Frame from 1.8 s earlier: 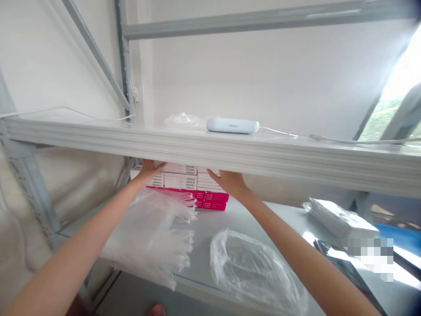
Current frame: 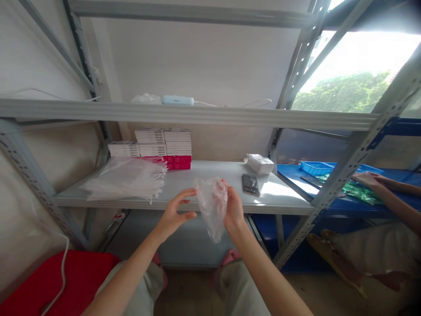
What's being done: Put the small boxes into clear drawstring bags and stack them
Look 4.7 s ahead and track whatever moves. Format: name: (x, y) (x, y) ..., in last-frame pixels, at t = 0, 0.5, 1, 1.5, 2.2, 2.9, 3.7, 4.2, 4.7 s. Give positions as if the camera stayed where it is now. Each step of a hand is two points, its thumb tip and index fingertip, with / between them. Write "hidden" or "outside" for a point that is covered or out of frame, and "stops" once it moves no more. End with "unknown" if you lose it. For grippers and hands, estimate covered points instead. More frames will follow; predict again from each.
clear drawstring bag: (212, 207) (213, 215) (210, 218) (198, 204) (203, 186) (204, 182) (199, 187) (198, 187) (200, 193)
left hand: (197, 211)/(197, 195) (184, 196)/(184, 197) (189, 197)/(185, 201) (180, 184)/(176, 187) (179, 176)/(177, 177) (185, 180)/(179, 176) (193, 189)/(196, 199) (184, 191)/(179, 197) unknown
right hand: (222, 186)/(221, 185) (228, 191)/(225, 191) (229, 190)/(227, 190) (229, 184)/(227, 183) (231, 172)/(227, 171) (208, 192)/(207, 188) (211, 188)/(201, 189) (227, 187)/(221, 184) (233, 193)/(228, 190)

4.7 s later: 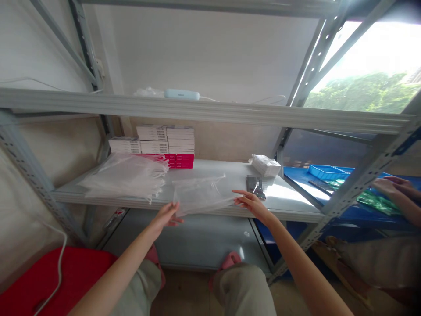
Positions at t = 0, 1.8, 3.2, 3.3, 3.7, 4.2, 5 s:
clear drawstring bag: (201, 196) (212, 218) (134, 184) (135, 183) (123, 180) stops
clear drawstring bag: (265, 166) (265, 166) (265, 166) (265, 166) (265, 166) (263, 163) (235, 163)
bundle of small white and blue boxes: (266, 166) (266, 166) (266, 166) (266, 166) (266, 166) (266, 164) (237, 162)
right hand: (237, 197)/(232, 193) (196, 190)/(203, 192) (122, 156)/(130, 155) (124, 159)/(129, 154) (161, 153)/(161, 147) (259, 157)/(263, 153) (241, 168)/(244, 154)

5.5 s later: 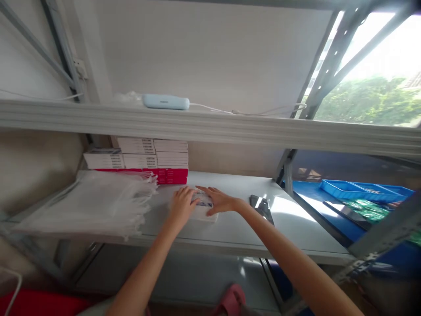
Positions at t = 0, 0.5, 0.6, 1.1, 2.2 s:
clear drawstring bag: (203, 205) (197, 205) (199, 205) (198, 211) (200, 220)
left hand: (198, 199)/(199, 194) (173, 199)/(173, 199) (173, 204)/(175, 197) (186, 212)/(188, 204) (173, 214)/(177, 206)
right hand: (208, 219)/(198, 187) (218, 192)/(215, 190) (230, 192)/(229, 184) (208, 208)/(209, 210) (220, 221)/(217, 206)

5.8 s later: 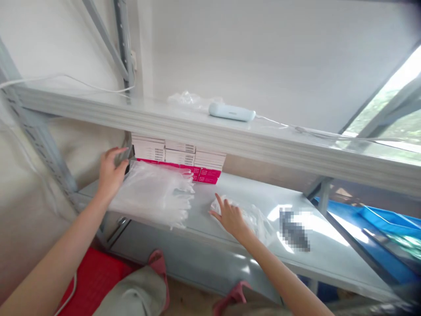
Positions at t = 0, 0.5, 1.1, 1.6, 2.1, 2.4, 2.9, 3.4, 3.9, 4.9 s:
clear drawstring bag: (253, 223) (253, 231) (235, 295) (232, 268) (238, 250) (235, 236) (235, 223) (244, 230) (240, 233) (234, 238)
left hand: (126, 160)/(126, 150) (210, 229)/(210, 205) (246, 260)/(244, 259) (220, 226)/(214, 227) (216, 219)/(212, 217) (218, 253)/(209, 220) (220, 203)/(213, 208) (223, 250)/(220, 251) (229, 250)/(223, 252) (208, 251)/(201, 243)
right hand: (212, 211)/(218, 196) (270, 233)/(258, 223) (258, 281)/(250, 267) (283, 254)/(276, 251) (280, 215)/(286, 219) (270, 207)/(276, 209) (284, 247)/(263, 227) (261, 256)/(250, 245) (263, 262)/(249, 247) (293, 291)/(280, 270)

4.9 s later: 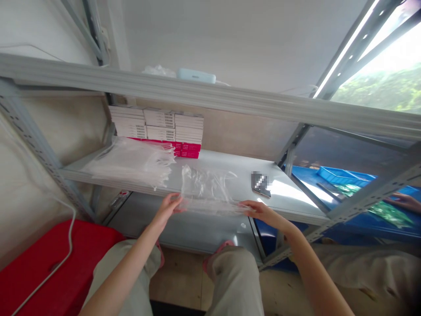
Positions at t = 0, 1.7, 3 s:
clear drawstring bag: (209, 190) (214, 209) (197, 207)
left hand: (184, 197)/(180, 196) (191, 204)/(191, 206) (185, 191)/(180, 183)
right hand: (247, 214)/(241, 205) (211, 181)/(210, 180) (191, 179)/(196, 184)

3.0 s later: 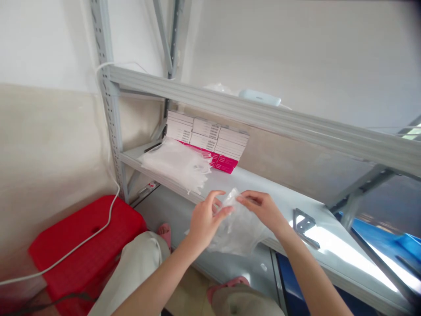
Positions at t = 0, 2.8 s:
clear drawstring bag: (234, 226) (173, 159)
right hand: (236, 196)/(237, 203) outside/(176, 312)

